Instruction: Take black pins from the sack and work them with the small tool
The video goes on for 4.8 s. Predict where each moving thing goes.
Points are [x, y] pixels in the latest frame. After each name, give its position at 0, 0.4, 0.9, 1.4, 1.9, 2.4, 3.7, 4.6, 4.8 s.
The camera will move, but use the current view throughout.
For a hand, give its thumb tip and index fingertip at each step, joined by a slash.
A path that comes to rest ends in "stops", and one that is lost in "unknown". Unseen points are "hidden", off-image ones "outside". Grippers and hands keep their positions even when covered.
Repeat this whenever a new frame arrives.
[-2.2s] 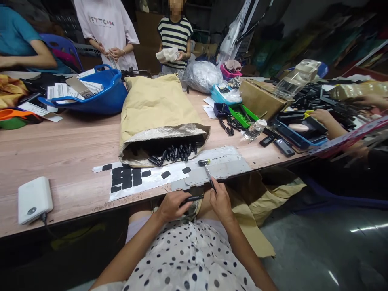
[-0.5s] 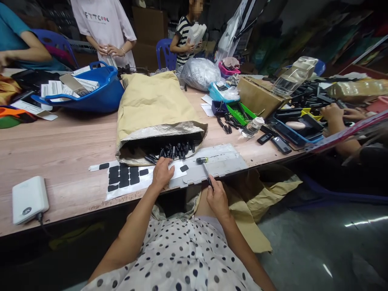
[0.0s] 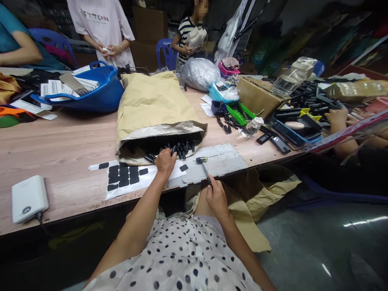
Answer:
small hammer: [207, 172] [207, 173] [196, 180] [193, 181] [201, 175] [205, 174] [204, 173] [204, 176] [192, 182]
black pin: [172, 151] [179, 170] [178, 172] [178, 172] [179, 171] [179, 171] hidden hidden hidden
black pin: hidden [151, 159] [151, 159] [151, 159] [151, 159] [151, 159] [149, 159] [179, 172] [177, 172]
left hand: [174, 153]/[172, 155] [177, 174]/[177, 172] [177, 174]/[178, 173] [177, 174]/[179, 172] [176, 175]/[178, 172] [180, 175]/[179, 173] [152, 159]/[150, 156] [178, 175]/[179, 173] [178, 175]/[179, 173]
right hand: [209, 186]/[206, 174] [207, 185]/[206, 174] [199, 192]/[195, 180] [197, 195]/[192, 181] [204, 188]/[201, 176] [205, 185]/[204, 173] [204, 186]/[204, 173] [203, 188]/[202, 176] [196, 196]/[192, 185]

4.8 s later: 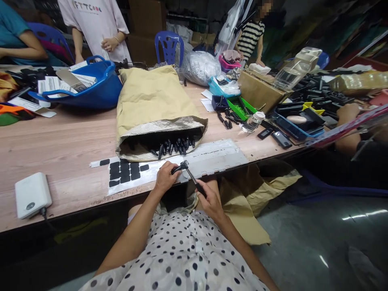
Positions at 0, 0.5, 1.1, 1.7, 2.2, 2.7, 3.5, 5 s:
small hammer: [193, 178] [192, 179] [191, 179] [208, 168] [208, 167] [208, 167] [202, 171] [205, 168]
black pin: [178, 168] [179, 168] [179, 169] [192, 187] hidden hidden hidden hidden
black pin: hidden hidden hidden hidden hidden [162, 151] [180, 166] [180, 166]
left hand: [179, 171]/[180, 168] [179, 170]/[181, 169] [178, 172]/[182, 170] [189, 189]/[190, 186] [186, 199]/[187, 197] [163, 153]/[161, 152] [176, 169]/[177, 167] [179, 169]/[178, 168]
right hand: [197, 191]/[193, 181] [196, 189]/[191, 182] [195, 190]/[190, 181] [208, 179]/[207, 168] [208, 179]/[207, 168] [207, 179]/[206, 168] [202, 185]/[200, 173] [204, 181]/[204, 169]

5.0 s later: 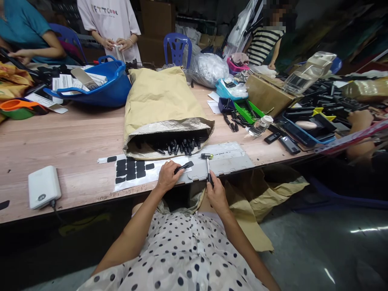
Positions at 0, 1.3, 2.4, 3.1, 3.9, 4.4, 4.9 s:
small hammer: [209, 170] [208, 170] [207, 172] [198, 178] [208, 170] stops
black pin: hidden [155, 150] [185, 166] [183, 167] [184, 167] [187, 189] hidden
left hand: [182, 169]/[182, 169] [160, 152]/[155, 149] [183, 169]/[183, 167] [182, 170]/[183, 168] [184, 168]/[183, 168] [188, 193]/[187, 191] [146, 148]/[144, 145]
right hand: [207, 183]/[207, 170] [207, 182]/[206, 169] [204, 186]/[205, 174] [198, 192]/[196, 180] [206, 184]/[208, 172] stops

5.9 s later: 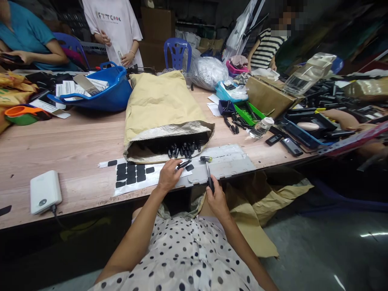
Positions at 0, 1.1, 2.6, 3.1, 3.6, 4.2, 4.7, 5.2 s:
small hammer: [209, 173] [197, 180] [212, 170] [212, 170] [212, 170] [211, 171] [215, 184] [196, 183]
black pin: hidden hidden hidden hidden hidden [148, 161] [186, 169] [184, 171]
left hand: [179, 167]/[182, 162] [182, 170]/[186, 167] [185, 203]/[188, 197] [153, 150]/[153, 149] [157, 152]/[152, 152] [151, 165]/[149, 165] [182, 174]/[184, 170] [182, 173]/[185, 170]
right hand: [207, 187]/[209, 175] [201, 196]/[197, 181] [210, 182]/[210, 172] [210, 182]/[210, 172] [210, 182]/[209, 172] [207, 183]/[209, 172] [211, 191]/[211, 176] [196, 187]/[193, 178]

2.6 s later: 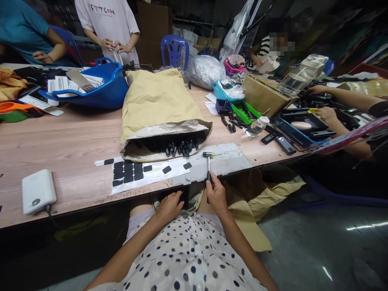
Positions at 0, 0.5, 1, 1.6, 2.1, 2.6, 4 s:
small hammer: [209, 168] [209, 168] [209, 168] [208, 169] [212, 181] [193, 181] [209, 169]
black pin: hidden hidden hidden [145, 160] [183, 168] stops
left hand: [183, 201]/[185, 195] [150, 148]/[150, 148] [154, 151]/[149, 151] [148, 164]/[147, 163] [180, 172]/[181, 168] stops
right hand: [207, 180]/[207, 170] [207, 180]/[206, 170] [207, 180]/[206, 170] [204, 181]/[206, 171] [208, 189]/[208, 174] [194, 185]/[191, 176] [209, 175]/[207, 166]

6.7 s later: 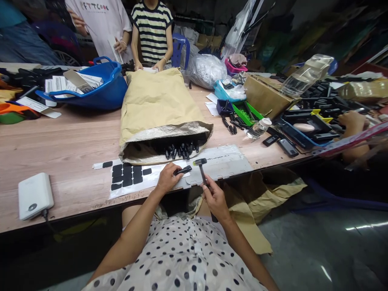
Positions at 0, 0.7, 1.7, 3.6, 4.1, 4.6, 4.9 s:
small hammer: [204, 176] [196, 180] [208, 169] stops
right hand: [203, 185]/[201, 174] [198, 189]/[191, 177] [209, 177]/[206, 167] stops

